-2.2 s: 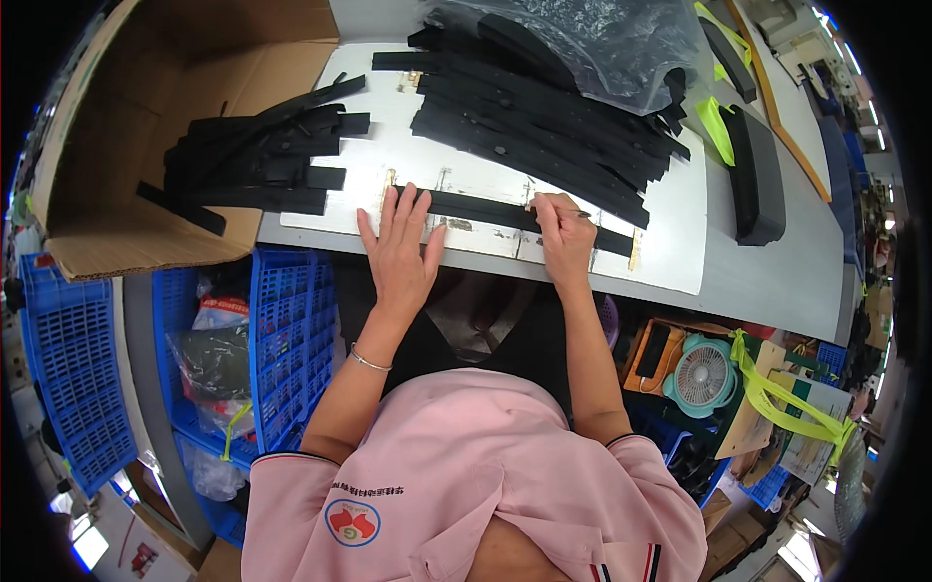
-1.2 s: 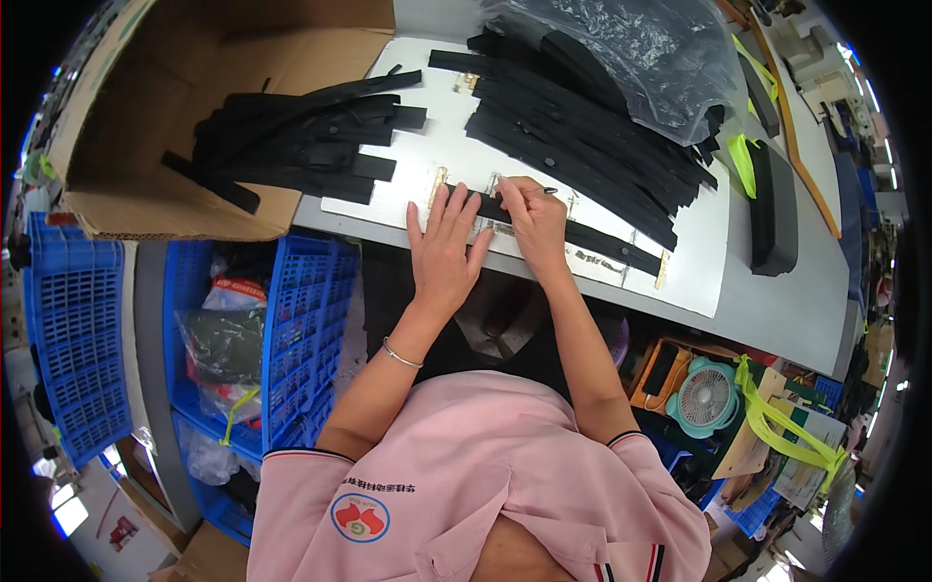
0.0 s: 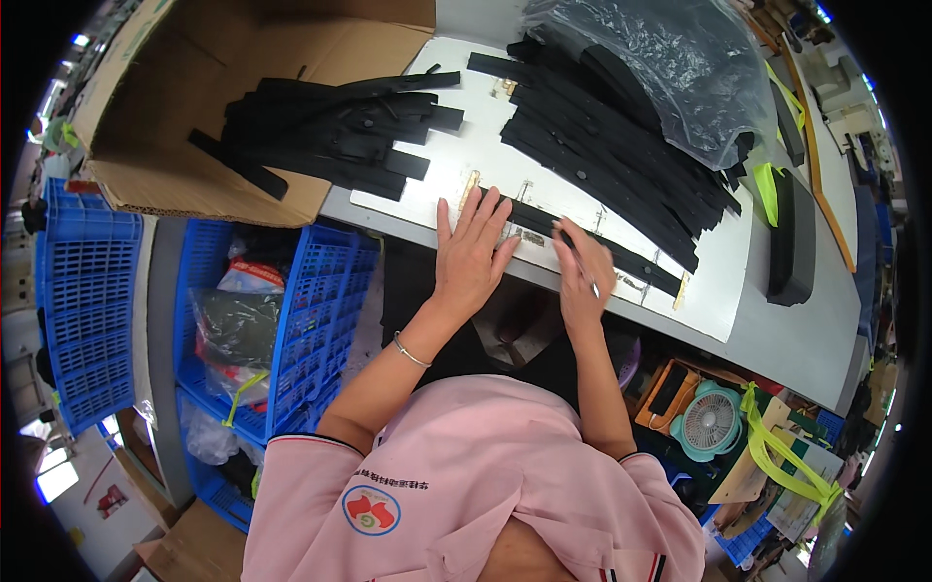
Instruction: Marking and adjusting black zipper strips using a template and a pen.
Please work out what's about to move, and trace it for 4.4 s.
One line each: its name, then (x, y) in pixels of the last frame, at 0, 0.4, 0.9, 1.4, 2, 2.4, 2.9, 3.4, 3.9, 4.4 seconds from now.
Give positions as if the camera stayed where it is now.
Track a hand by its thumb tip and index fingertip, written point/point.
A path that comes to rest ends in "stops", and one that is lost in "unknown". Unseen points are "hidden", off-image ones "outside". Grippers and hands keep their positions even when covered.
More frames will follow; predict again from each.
marking pen: (581, 266) (602, 253) (623, 263) (598, 302) (643, 321) (656, 323) (584, 227) (573, 219) (564, 219) (560, 221)
black zipper strip: (582, 242) (599, 196) stops
black zipper strip: hidden hidden (340, 143) (526, 226) (582, 238) (580, 237) (589, 240) stops
left hand: (512, 239)/(505, 204) (481, 201)/(480, 165) (422, 159)/(420, 153) (605, 248)/(622, 231) (514, 245)/(517, 211) (495, 239)/(494, 203) (502, 240)/(502, 203) stops
right hand: (551, 249)/(553, 230) (594, 232)/(602, 204) (612, 240)/(627, 216) (596, 288)/(616, 263) (645, 302)/(668, 282) (660, 300)/(676, 282) (544, 208)/(539, 200) (538, 200)/(536, 197) (531, 202)/(530, 198) (524, 211)/(521, 212)

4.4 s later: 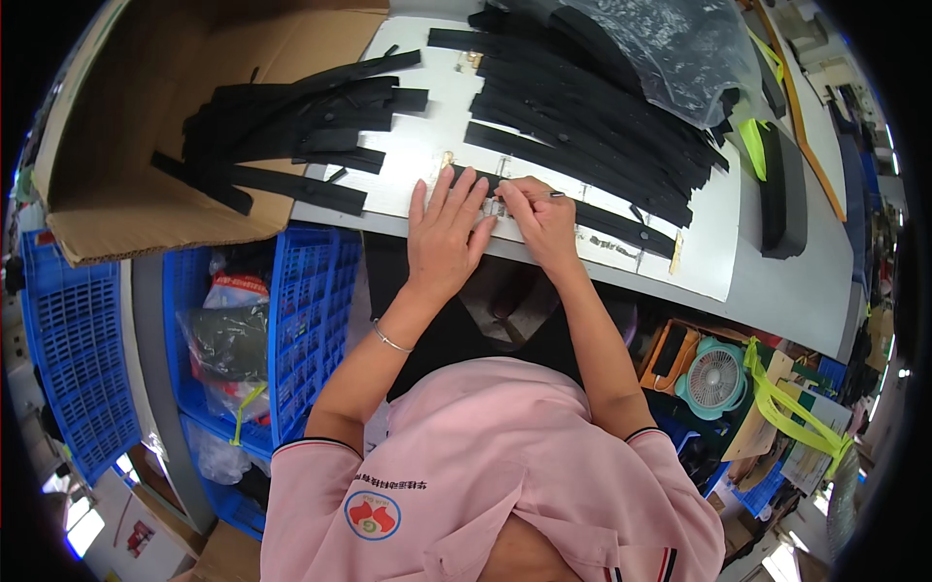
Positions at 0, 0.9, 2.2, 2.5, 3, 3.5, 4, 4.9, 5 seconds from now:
marking pen: (542, 195) (619, 214) (673, 242) (671, 241) (663, 244) (658, 242) (658, 247) (680, 254) (678, 250)
black zipper strip: (574, 211) (574, 211) (574, 211) (574, 211) (574, 211) (574, 211) (574, 211) (570, 171) (562, 180)
left hand: (489, 220)/(483, 185) (550, 244)/(553, 204) (545, 238)/(552, 209) (623, 251)/(638, 227) (619, 237)/(625, 227) (618, 240)/(624, 228) (619, 240)/(625, 228) (552, 180)/(558, 143) (432, 157)/(444, 119)
right hand: (503, 188)/(500, 189) (590, 196)/(583, 199) (661, 223)/(645, 226) (660, 222)/(644, 224) (648, 223)/(638, 222) (642, 224)/(638, 223) (641, 231)/(634, 237) (667, 231)/(651, 236) (665, 229)/(651, 228)

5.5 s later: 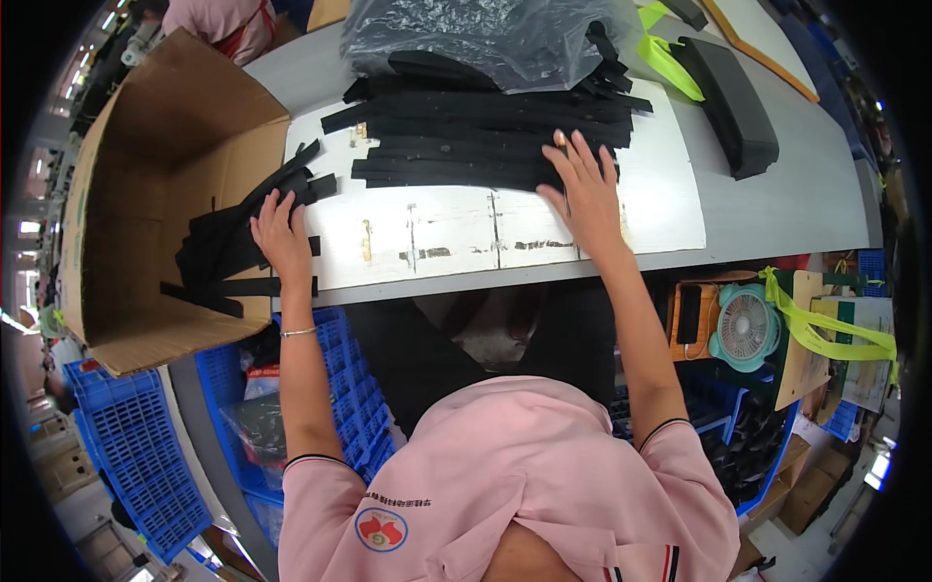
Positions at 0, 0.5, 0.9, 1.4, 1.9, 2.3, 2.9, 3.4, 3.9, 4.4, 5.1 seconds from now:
marking pen: (566, 167) (571, 164) (597, 278) (594, 272) (609, 268) (614, 272) (476, 226) (455, 216) (445, 229) (545, 214) (536, 219)
black zipper strip: (248, 252) (378, 224) (450, 217) (492, 214) (493, 222) (491, 230) stops
left hand: (299, 209)/(290, 195) (470, 227)/(474, 222) (548, 231)/(550, 226) (549, 166)/(552, 161) (479, 259)/(468, 223) (439, 272)/(416, 234) (443, 271)/(413, 233) unknown
right hand: (542, 188)/(548, 150) (543, 175)/(550, 129) (586, 249)/(592, 224) (584, 254)/(592, 230) (598, 249)/(601, 230) (608, 246)/(606, 228) (444, 226)/(439, 221) (427, 222)/(428, 219) (423, 236)/(425, 238) (517, 210)/(513, 217) (510, 215)/(510, 220)

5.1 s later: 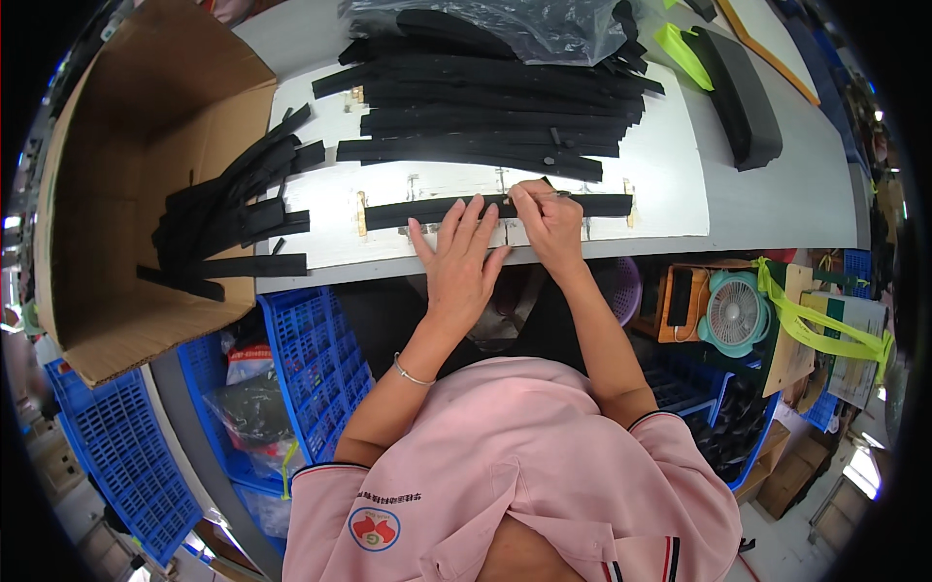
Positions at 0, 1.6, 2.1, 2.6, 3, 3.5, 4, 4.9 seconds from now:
marking pen: (545, 196) (609, 192) (606, 198) (622, 206) (631, 206) (637, 198) (628, 198) (575, 258)
black zipper strip: (499, 207) (499, 207) (499, 207) (502, 194) (493, 102) (486, 132) (489, 153) (494, 136)
black zipper strip: (242, 266) (242, 266) (242, 266) (242, 266) (242, 266) (242, 266) (236, 270) (468, 214)
pile of black zipper strips: (492, 108) (492, 108) (492, 108) (492, 108) (488, 81) (504, 96) (496, 94) (496, 94)
left hand: (502, 250)/(493, 209) (564, 213)/(566, 202) (565, 214)/(566, 201) (564, 211)/(560, 167) (557, 116)/(542, 59) (566, 156)/(550, 85) (278, 289)/(274, 256) (544, 235)/(546, 197)
right hand: (517, 190)/(516, 195) (589, 188)/(584, 192) (585, 198)/(581, 204) (606, 197)/(594, 204) (608, 195)/(597, 200) (615, 188)/(603, 191) (604, 185)/(593, 173) (564, 237)/(570, 213)

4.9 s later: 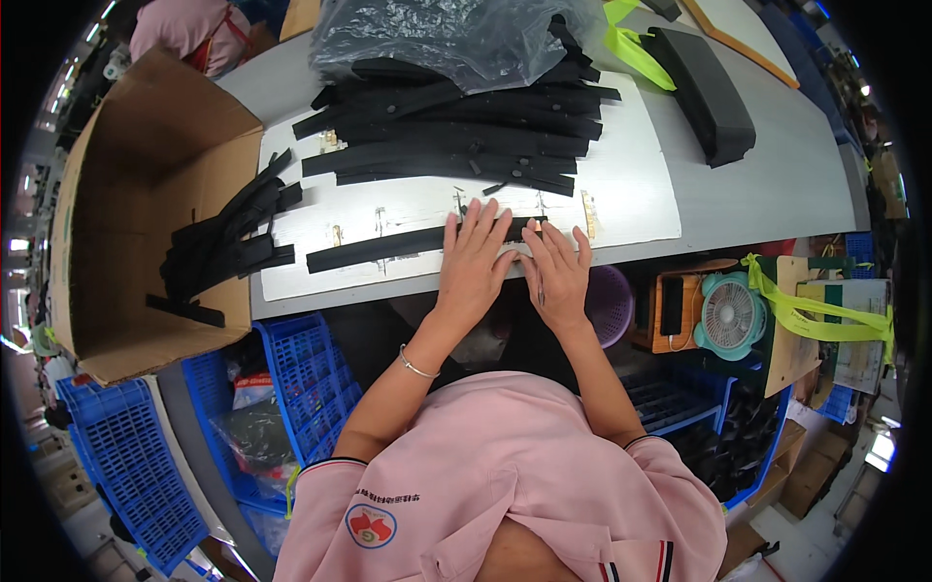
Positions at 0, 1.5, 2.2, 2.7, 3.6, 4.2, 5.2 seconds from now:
marking pen: (540, 274) (437, 209) (432, 213) (425, 224) (511, 209) (507, 214) (588, 204)
black zipper strip: (427, 240) (457, 227) stops
left hand: (509, 254)/(507, 218) (423, 269)/(378, 233) (422, 269)/(378, 232) (423, 270)/(377, 234) (431, 272)/(382, 231) (479, 274)/(451, 227) (471, 273)/(443, 229)
right hand: (530, 255)/(530, 230) (403, 214)/(401, 214) (400, 220)/(402, 218) (397, 232)/(401, 234) (481, 203)/(477, 209) (474, 208)/(475, 216) (557, 195)/(555, 199)

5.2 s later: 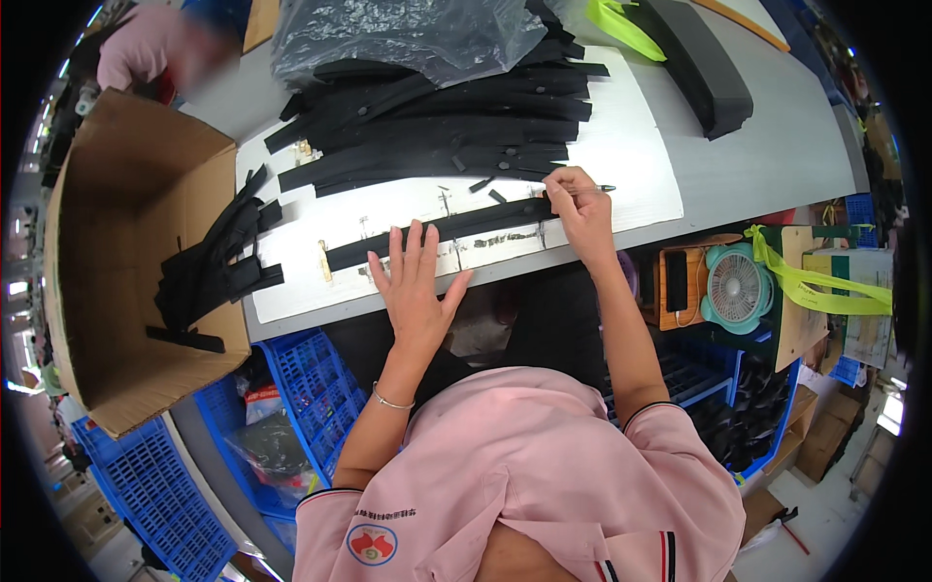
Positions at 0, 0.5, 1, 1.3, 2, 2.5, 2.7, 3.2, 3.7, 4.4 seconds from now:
marking pen: (582, 189) (572, 193) (571, 195) (584, 199) (562, 200) (597, 198) (589, 197) (584, 192) (589, 179) (591, 183)
black zipper strip: (443, 228) (443, 228) (443, 228) (443, 228) (443, 228) (437, 191) (430, 140) (441, 170) stops
black zipper strip: hidden hidden hidden hidden hidden hidden hidden (230, 294) (225, 287) (329, 327)
left hand: (465, 272)/(431, 230) (525, 224)/(521, 208) (525, 224)/(522, 208) (525, 222)/(523, 207) (524, 220)/(522, 208) (518, 178)/(481, 117) (505, 127)/(464, 74) (438, 191)/(427, 159) (249, 281)/(240, 253) (423, 228)/(414, 193)
right hand: (548, 183)/(546, 187) (541, 188)/(540, 193) (539, 186)/(540, 191) (550, 188)/(548, 198) (536, 200)/(539, 207) (576, 184)/(566, 191) (573, 184)/(562, 189) (557, 177)/(550, 183) (562, 164)/(551, 161) (564, 168)/(550, 165)

